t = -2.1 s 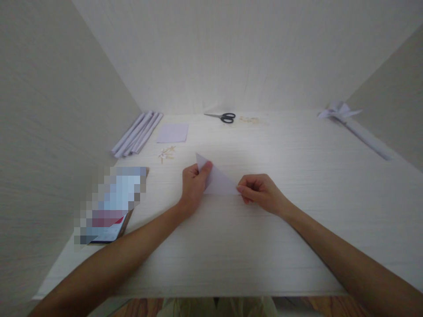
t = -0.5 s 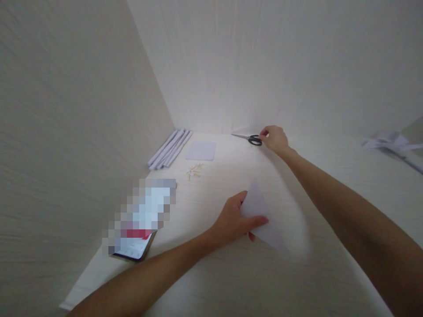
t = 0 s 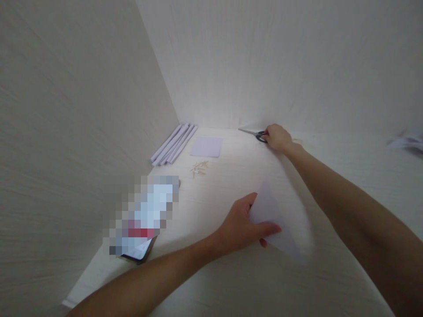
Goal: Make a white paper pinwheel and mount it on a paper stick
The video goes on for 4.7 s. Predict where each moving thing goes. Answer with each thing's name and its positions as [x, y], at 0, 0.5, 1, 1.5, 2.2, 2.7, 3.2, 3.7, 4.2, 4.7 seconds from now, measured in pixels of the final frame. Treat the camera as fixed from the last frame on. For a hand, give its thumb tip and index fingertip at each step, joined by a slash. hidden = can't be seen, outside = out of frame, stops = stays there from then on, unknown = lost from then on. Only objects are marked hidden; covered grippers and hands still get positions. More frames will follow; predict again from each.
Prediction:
creased white paper square: [273, 220] [263, 192] [254, 189] [260, 178] [266, 183] [267, 184] [268, 185] [268, 185] [262, 185] [262, 185]
black-handled scissors: [256, 135] [273, 137] [312, 218] [315, 232] [309, 242] stops
left hand: [284, 230]/[272, 209] [264, 205]/[259, 198] [254, 190]/[248, 183] [259, 194]/[253, 190] [261, 195]/[259, 190] [261, 198]/[259, 191] [262, 198]/[259, 192] [261, 197]/[258, 191] [265, 201]/[265, 197] [266, 202]/[267, 199]
right hand: [262, 137]/[264, 136] [270, 141]/[270, 152] [310, 234]/[307, 238] [324, 250]/[316, 256] [314, 256]/[323, 268] [319, 258]/[329, 270] stops

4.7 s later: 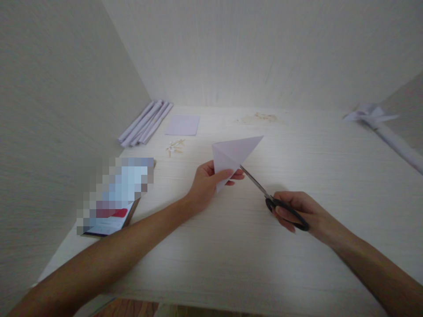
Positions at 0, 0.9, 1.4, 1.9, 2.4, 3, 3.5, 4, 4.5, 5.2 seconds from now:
creased white paper square: [231, 155] [231, 155] [227, 156] [227, 157] [224, 155] [225, 158] [226, 158] [227, 157] [249, 172] [249, 173]
black-handled scissors: [268, 196] [268, 197] [269, 196] [271, 191] [282, 144] [250, 119] stops
left hand: [235, 169]/[237, 168] [235, 170]/[237, 169] [234, 168]/[235, 165] [232, 168]/[234, 165] [231, 167]/[231, 166] [232, 168]/[231, 169] [232, 168]/[231, 170] [235, 168]/[234, 171] [246, 186]/[246, 189] [244, 187]/[245, 191]
right hand: [273, 208]/[283, 218] [271, 208]/[282, 219] [274, 207]/[282, 217] [275, 202]/[281, 214] [282, 156]/[283, 159] [255, 121]/[256, 119] [257, 119]/[255, 118] [268, 160]/[262, 159] [278, 164]/[274, 172] [268, 166]/[268, 177]

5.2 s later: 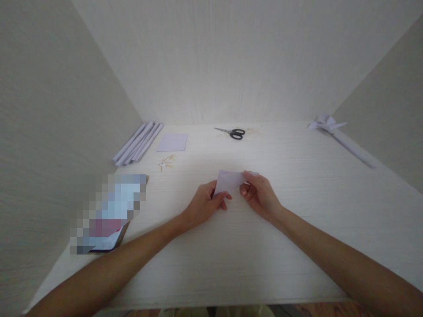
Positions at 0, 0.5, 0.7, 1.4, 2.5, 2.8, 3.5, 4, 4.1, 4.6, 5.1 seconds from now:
creased white paper square: [230, 180] [230, 179] [231, 179] [228, 183] [230, 185] [230, 190] [228, 193] [231, 188] [231, 186] [231, 184] [227, 179]
left hand: [227, 192]/[229, 195] [227, 192]/[229, 195] [228, 193]/[229, 195] [223, 181]/[228, 186] [224, 183]/[218, 177] [228, 189]/[221, 175] [229, 192]/[221, 180] [227, 188]/[222, 176] [227, 187]/[223, 178] [230, 193]/[228, 192] [226, 188]/[226, 188]
right hand: [243, 172]/[245, 181] [245, 171]/[246, 180] [246, 170]/[247, 180] [245, 172]/[242, 176] [240, 174]/[236, 176] [239, 176]/[236, 180] [238, 178]/[237, 184] [241, 173]/[239, 178] [243, 172]/[240, 176] [248, 172]/[244, 176] [246, 141]/[247, 143]

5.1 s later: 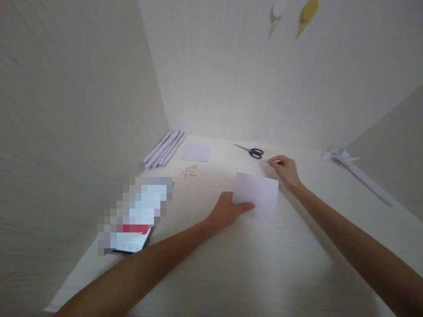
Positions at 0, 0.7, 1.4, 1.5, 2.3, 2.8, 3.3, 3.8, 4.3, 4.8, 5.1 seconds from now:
creased white paper square: [255, 196] [255, 196] [252, 194] [251, 190] [257, 180] [247, 159] [249, 162] [250, 163] [246, 158] [249, 161] [251, 164]
black-handled scissors: [250, 151] [250, 152] [285, 160] [281, 184] [291, 198] [274, 211] stops
left hand: [256, 205]/[252, 205] [255, 204]/[252, 204] [254, 200]/[249, 198] [253, 199]/[249, 195] [258, 181]/[250, 181] [247, 162]/[239, 166] [246, 167]/[239, 171] [247, 167]/[240, 172] [245, 162]/[238, 165] [248, 165]/[243, 166] [250, 167]/[244, 169]
right hand: [268, 161]/[268, 163] [255, 156]/[256, 155] [273, 171]/[276, 176] [273, 192]/[277, 201] [274, 206]/[276, 211] [272, 215]/[264, 234] [270, 217]/[263, 236] [270, 216]/[263, 237] [274, 216]/[265, 237] [273, 225]/[265, 239] [272, 225]/[266, 240]

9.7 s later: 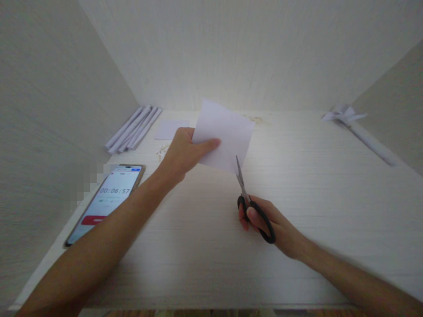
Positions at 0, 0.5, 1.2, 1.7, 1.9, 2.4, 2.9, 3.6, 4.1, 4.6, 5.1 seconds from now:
right hand: [245, 207]/[243, 222] [245, 208]/[243, 223] [245, 208]/[245, 223] [242, 209]/[247, 224] [241, 209]/[249, 224] [239, 209]/[250, 224] stops

